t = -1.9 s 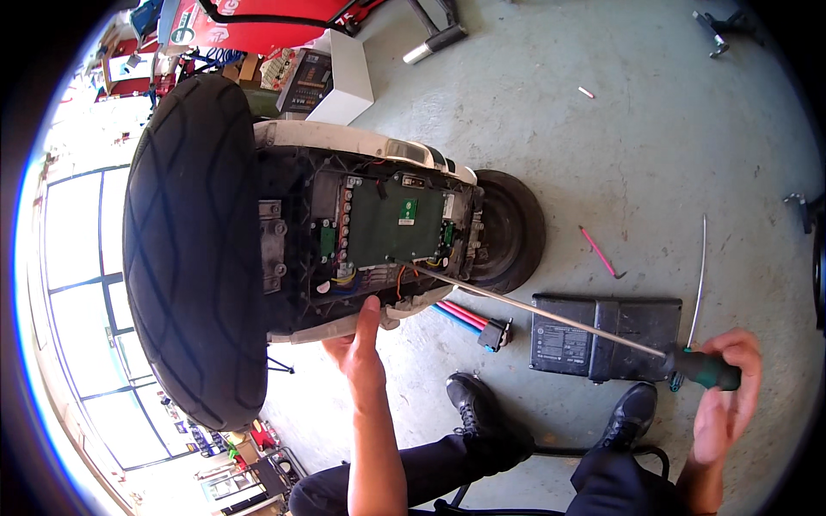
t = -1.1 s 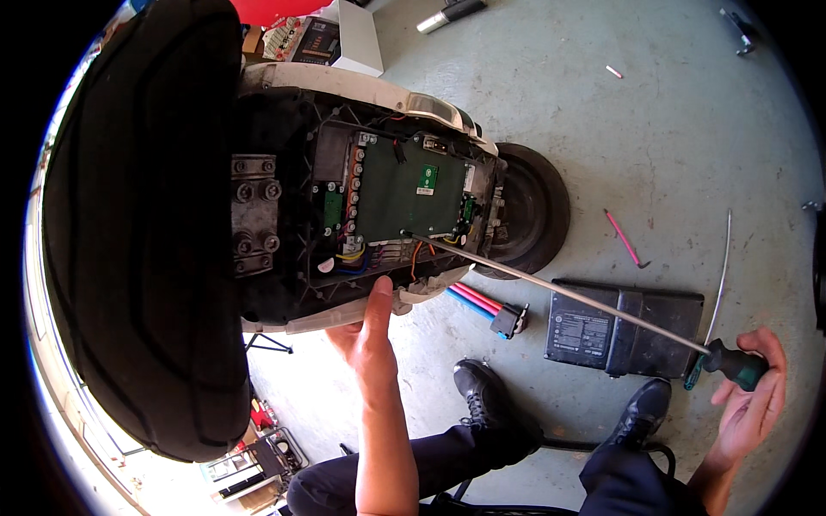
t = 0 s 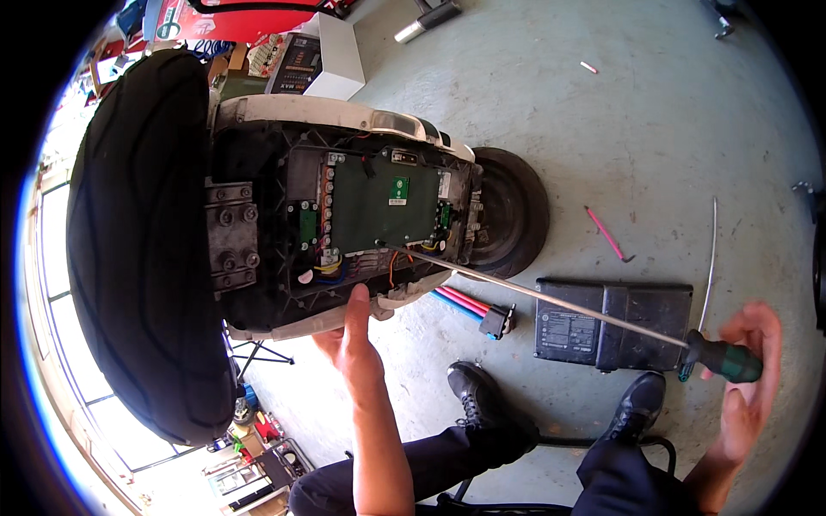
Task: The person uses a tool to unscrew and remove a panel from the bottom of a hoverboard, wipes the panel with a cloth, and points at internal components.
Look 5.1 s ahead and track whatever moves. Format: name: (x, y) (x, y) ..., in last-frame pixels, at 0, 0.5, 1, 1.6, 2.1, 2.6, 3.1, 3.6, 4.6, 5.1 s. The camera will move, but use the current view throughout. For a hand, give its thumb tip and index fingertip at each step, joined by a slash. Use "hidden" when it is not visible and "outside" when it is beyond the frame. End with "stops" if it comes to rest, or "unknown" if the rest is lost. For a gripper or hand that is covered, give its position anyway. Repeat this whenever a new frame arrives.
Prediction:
long screwdriver with green and black handle: (604, 317) (607, 330) (612, 331) (607, 335) (618, 336) (596, 343) (599, 338) (595, 329) (599, 328) (612, 312)
left hand: (361, 293)/(328, 268) (358, 294)/(325, 268) (360, 292)/(327, 267) (361, 295)/(326, 268) (363, 299)/(327, 263) (353, 313)/(328, 288) (446, 248)/(447, 235) (447, 246)/(442, 234) (444, 245)/(441, 233) (338, 330)/(327, 307)
right hand: (742, 389)/(747, 317) (737, 377)/(739, 315) (729, 395)/(736, 320) (706, 400)/(725, 357) (708, 394)/(711, 349) (674, 403)/(687, 365) (660, 389)/(669, 349) (661, 385)/(668, 343) (667, 377)/(672, 344) (703, 369)/(710, 327)

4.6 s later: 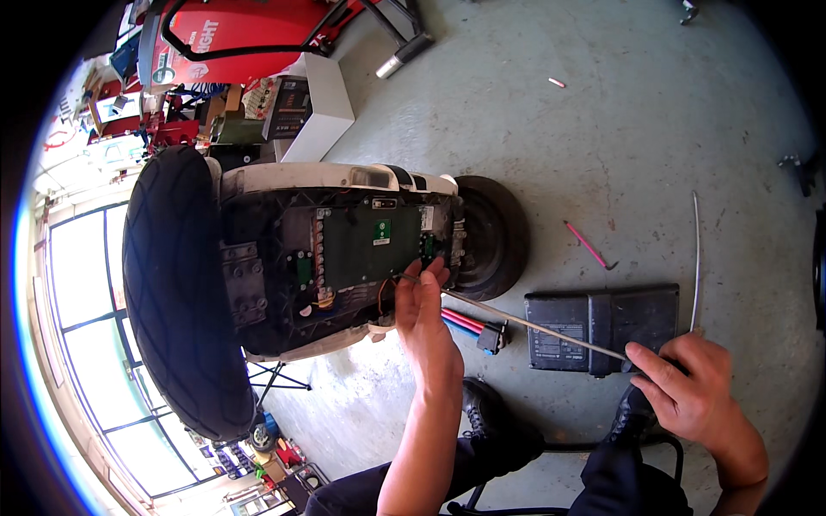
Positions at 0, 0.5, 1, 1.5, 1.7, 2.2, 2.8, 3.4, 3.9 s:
long screwdriver with green and black handle: (568, 339) (583, 323) (575, 326) (565, 326) (563, 337) (574, 329) (542, 373) (549, 366) (555, 358)
left hand: (425, 276)/(424, 263) (340, 354)/(330, 335) (353, 324)/(326, 305) (353, 325)/(326, 301) (349, 325)/(319, 301) (346, 359)/(344, 348) (354, 301)/(364, 280) (336, 360)/(351, 355) (331, 331)/(313, 313)
right hand: (644, 379)/(638, 350) (680, 369)/(684, 327) (675, 369)/(684, 322) (649, 377)/(644, 332) (649, 381)/(641, 338) (668, 407)/(675, 365) (652, 430)/(651, 390) (692, 416)/(696, 355) (685, 417)/(704, 369)

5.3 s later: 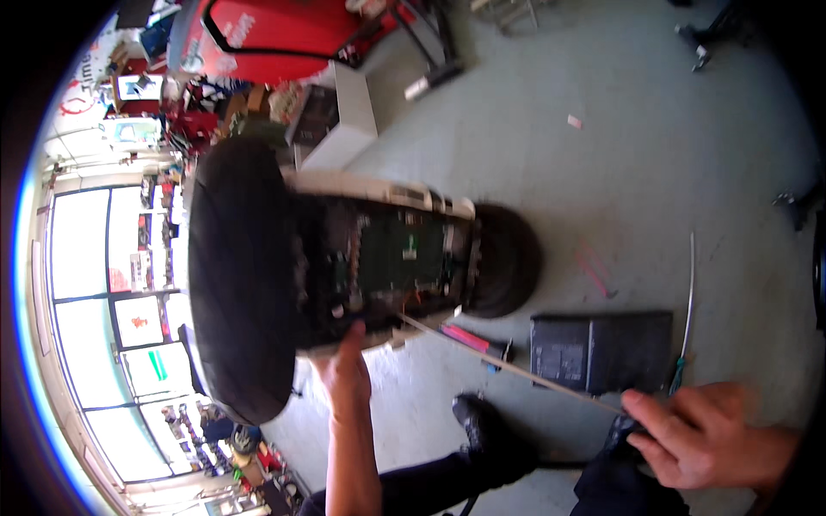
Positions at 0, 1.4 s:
long screwdriver with green and black handle: (563, 390) (581, 302)
left hand: (356, 324)/(316, 293) (393, 215)/(415, 207)
right hand: (649, 440)/(640, 396) (682, 377)/(693, 339)

